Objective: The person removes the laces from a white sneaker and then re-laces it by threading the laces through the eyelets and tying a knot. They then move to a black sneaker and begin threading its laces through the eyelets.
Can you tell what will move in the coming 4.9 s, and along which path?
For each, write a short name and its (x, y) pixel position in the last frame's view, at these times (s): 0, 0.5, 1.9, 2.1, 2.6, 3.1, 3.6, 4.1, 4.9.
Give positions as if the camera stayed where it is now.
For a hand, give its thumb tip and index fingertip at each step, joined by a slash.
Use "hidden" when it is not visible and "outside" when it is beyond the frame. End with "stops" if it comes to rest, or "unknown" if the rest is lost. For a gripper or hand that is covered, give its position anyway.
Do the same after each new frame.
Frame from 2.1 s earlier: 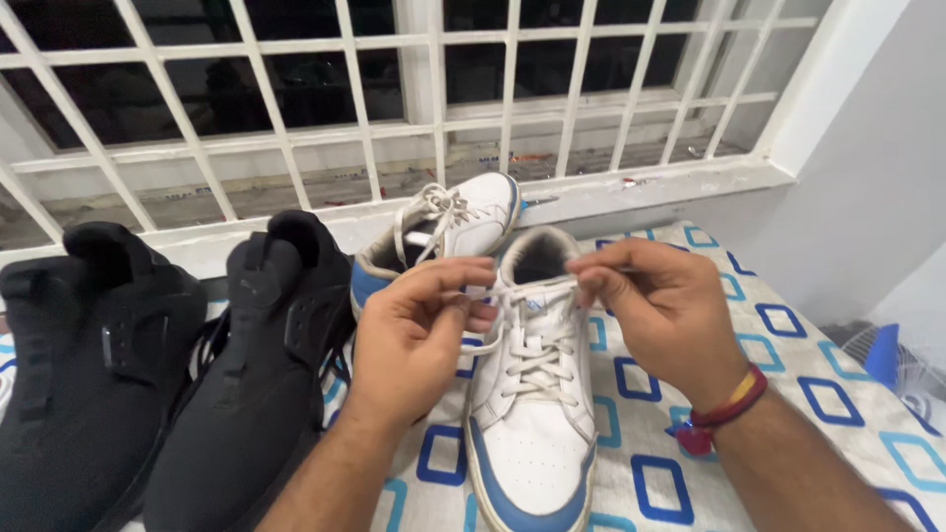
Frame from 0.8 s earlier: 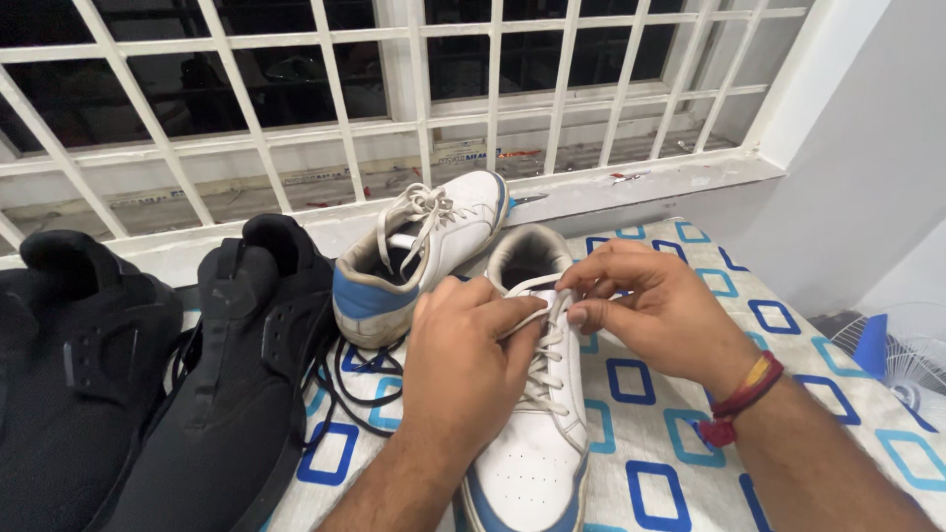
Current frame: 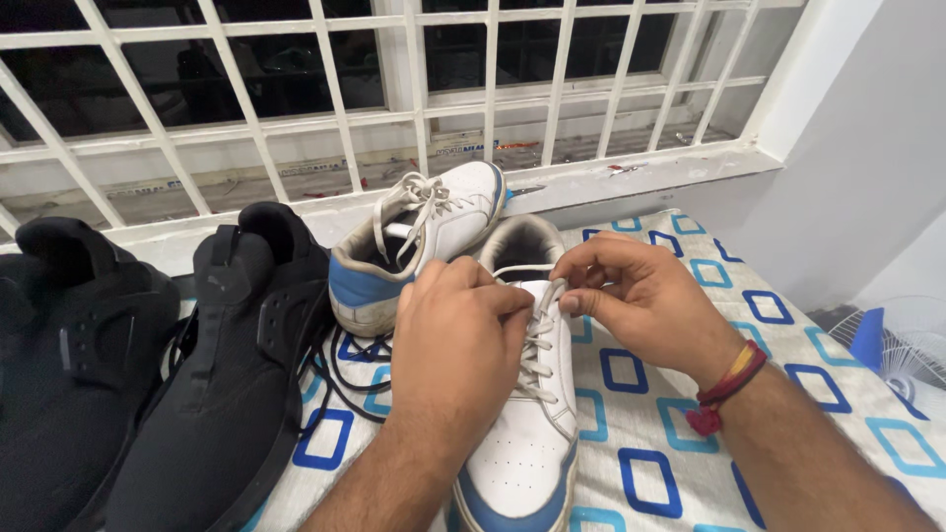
white and blue sneaker: (535, 390) (535, 390) (535, 390) (540, 382) (527, 381) (525, 383) (528, 381) (528, 378) (515, 400)
white shoelace: (544, 310) (541, 309) (546, 304) (551, 304) (551, 305) (538, 303) (555, 302) (559, 300) (523, 316)
left hand: (526, 313)/(527, 307) (511, 294)/(511, 295) (519, 321)/(520, 258) (519, 329)/(514, 246) (521, 328)/(473, 237) (520, 324)/(455, 237) (519, 326)/(450, 245) (526, 330)/(531, 285) (359, 256)/(268, 179)
right hand: (564, 303)/(553, 283) (565, 298)/(551, 281) (572, 304)/(574, 306) (584, 301)/(591, 312) (657, 310)/(671, 323) (575, 309)/(574, 316) (660, 299)/(678, 313) (678, 267)/(689, 287) (661, 249)/(654, 236)

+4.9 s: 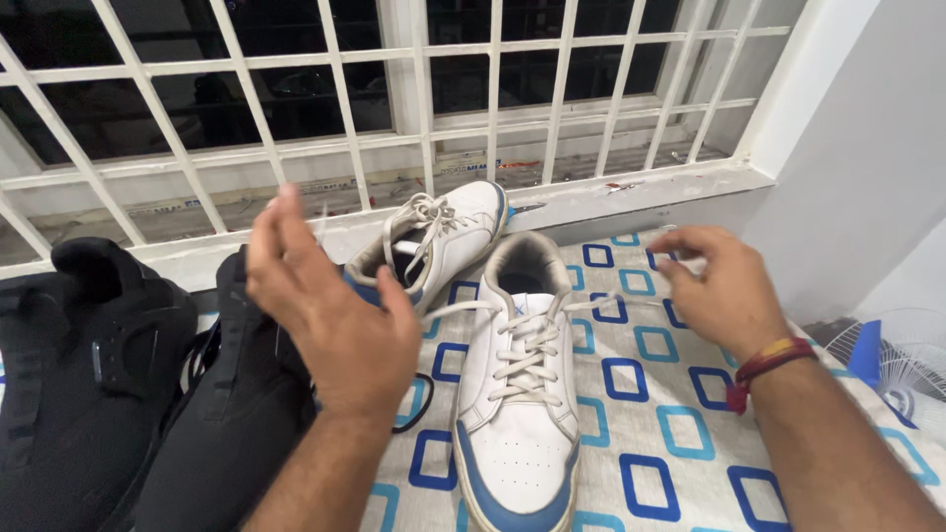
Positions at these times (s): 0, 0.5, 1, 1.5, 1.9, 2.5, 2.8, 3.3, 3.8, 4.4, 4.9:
white shoelace: (526, 328) (529, 333) (558, 319) (528, 307) (532, 308) (528, 310) (527, 325) (535, 305) (530, 309) (543, 317) (532, 319)
left hand: (371, 272)/(290, 202) (488, 287)/(498, 304) (560, 332)/(574, 303) (523, 291)/(541, 328) (557, 318)/(538, 355) (526, 313)/(532, 371) (524, 321)/(528, 374) (529, 310)/(528, 301) (474, 298)/(461, 319) (551, 343)/(560, 312) (533, 311)/(539, 331)
right hand: (658, 263)/(652, 251) (617, 279)/(620, 330) (630, 280)/(584, 332) (551, 321)/(535, 250) (567, 301)/(541, 289) (549, 305)/(530, 262) (557, 328)/(533, 261) (586, 297)/(596, 208) (663, 315)/(640, 312) (598, 299)/(564, 260) (554, 322)/(542, 297)

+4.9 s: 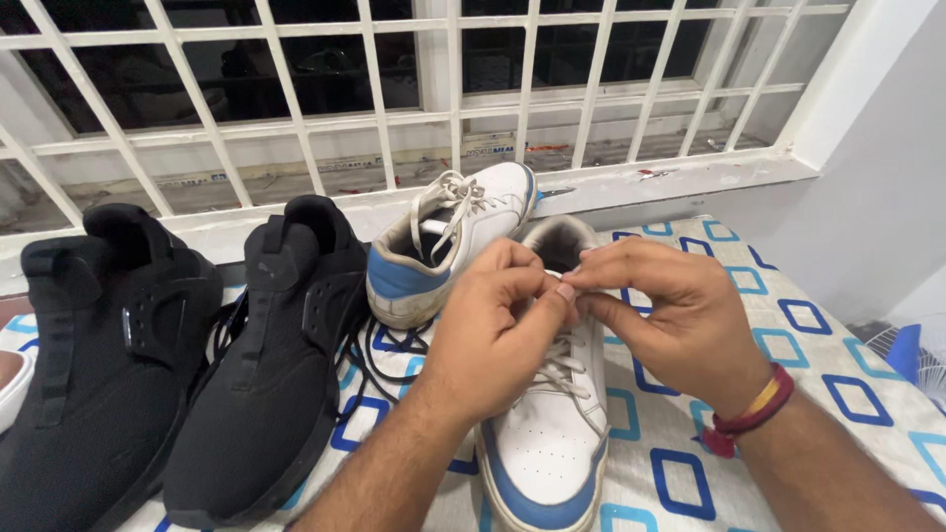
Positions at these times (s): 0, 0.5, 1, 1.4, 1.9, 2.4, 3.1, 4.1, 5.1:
left hand: (563, 296)/(567, 318) (562, 283)/(556, 287) (557, 287)/(563, 284) (557, 306)/(572, 272) (550, 315)/(562, 283) (532, 298)/(530, 302) (513, 290)/(499, 312) (503, 267)/(507, 278) (567, 319)/(586, 277)
right hand: (582, 309)/(572, 283) (581, 286)/(589, 276) (576, 294)/(573, 285) (595, 289)/(588, 271) (603, 294)/(592, 281) (608, 297)/(601, 288) (611, 299)/(595, 283) (632, 238)/(632, 241) (602, 303)/(597, 284)

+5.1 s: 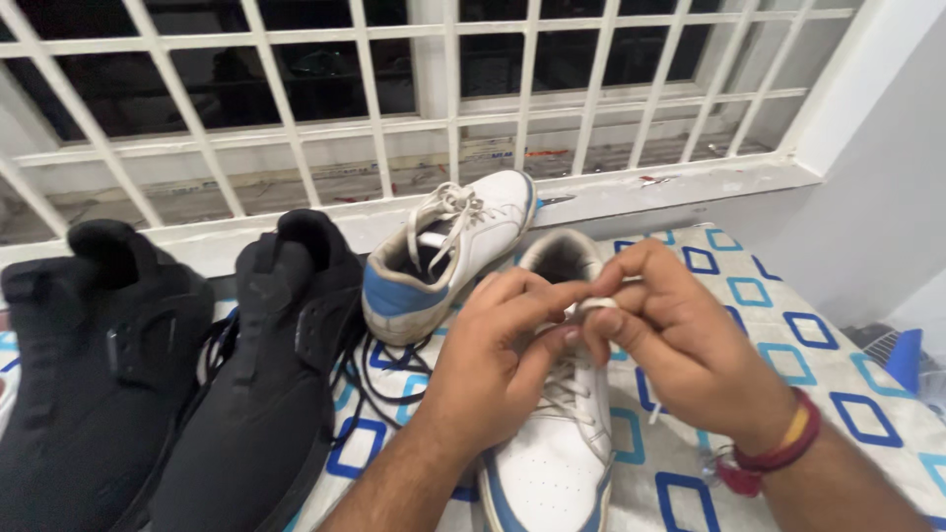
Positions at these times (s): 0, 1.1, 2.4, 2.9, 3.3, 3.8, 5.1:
white shoelace: (579, 313) (569, 315) (547, 299) (553, 311) (568, 308) (573, 313) (583, 310)
left hand: (569, 335)/(588, 293) (554, 320)/(555, 274) (536, 288)/(553, 301) (556, 304)/(561, 306) (552, 304)/(553, 291) (565, 319)/(558, 313) (577, 317)/(576, 304)
right hand: (604, 318)/(599, 298) (583, 327)/(582, 267) (565, 312)/(560, 292) (568, 318)/(564, 314) (595, 308)/(589, 316) (604, 307)/(595, 301) (603, 300)/(603, 294)

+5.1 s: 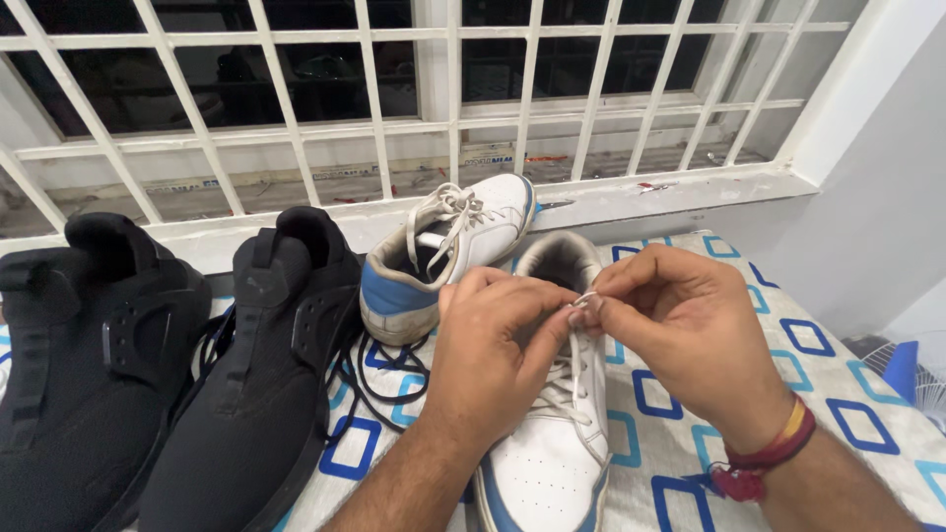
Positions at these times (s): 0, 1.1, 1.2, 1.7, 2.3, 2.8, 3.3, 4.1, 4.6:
white and blue sneaker: (556, 405) (556, 405) (556, 405) (556, 405) (556, 405) (556, 405) (551, 374) (684, 326) (735, 268)
white shoelace: (579, 313) (576, 311) (567, 311) (560, 315) (576, 314) (569, 313) (754, 237) stops
left hand: (574, 319)/(573, 307) (554, 315)/(547, 300) (544, 307)/(540, 295) (514, 290)/(513, 284) (568, 324)/(567, 306) (538, 305)/(538, 261) (494, 297)/(518, 287) (517, 332)/(529, 316) (499, 332)/(509, 302)
right hand: (599, 303)/(600, 297) (607, 303)/(595, 291) (603, 308)/(592, 283) (602, 320)/(588, 305) (603, 308)/(598, 284) (607, 309)/(589, 274) (630, 342)/(611, 299) (733, 353)/(755, 325) (721, 303)/(748, 302)

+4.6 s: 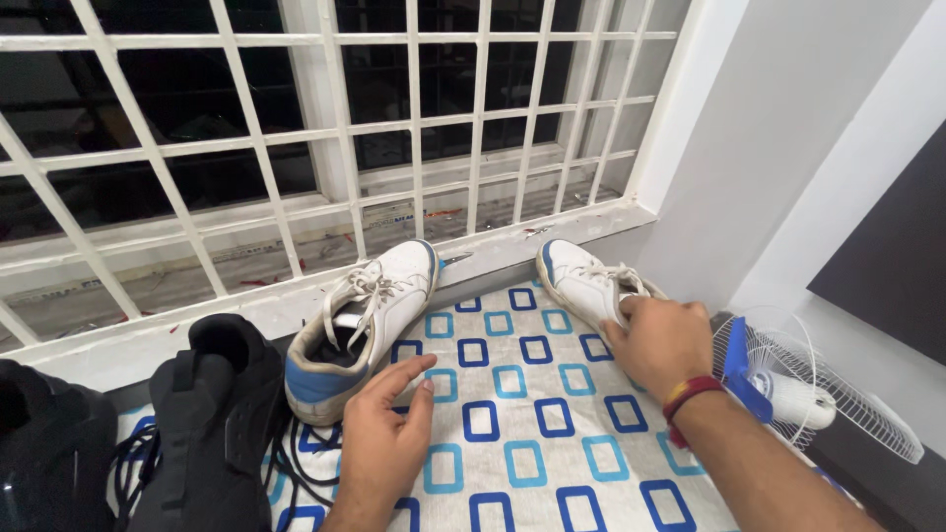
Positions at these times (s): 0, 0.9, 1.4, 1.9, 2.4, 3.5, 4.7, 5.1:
white and blue sneaker: (606, 299) (629, 308) stops
white and blue sneaker: (362, 322) (369, 312) (520, 294) (543, 309) (549, 316) (570, 326) stops
black sneaker: (210, 429) (210, 429) (210, 429) (210, 429) (210, 429) (236, 452) (341, 395) (342, 408)
black shoelace: (303, 458) (303, 458) (303, 458) (303, 458) (303, 458) (340, 426) (462, 333) (482, 345)
left hand: (425, 386)/(431, 356) (343, 389)/(329, 359) (548, 363)/(521, 332) (513, 393)/(529, 356) (473, 401)/(474, 376) (279, 446)/(202, 370) (326, 420)/(352, 325) (316, 417)/(264, 397)
right hand: (602, 324)/(622, 318) (501, 371)/(504, 351) (545, 333)/(543, 308) (554, 342)/(580, 315) (555, 357)/(568, 335) (339, 495)/(325, 429) (468, 354)/(446, 314) (423, 380)/(395, 375)

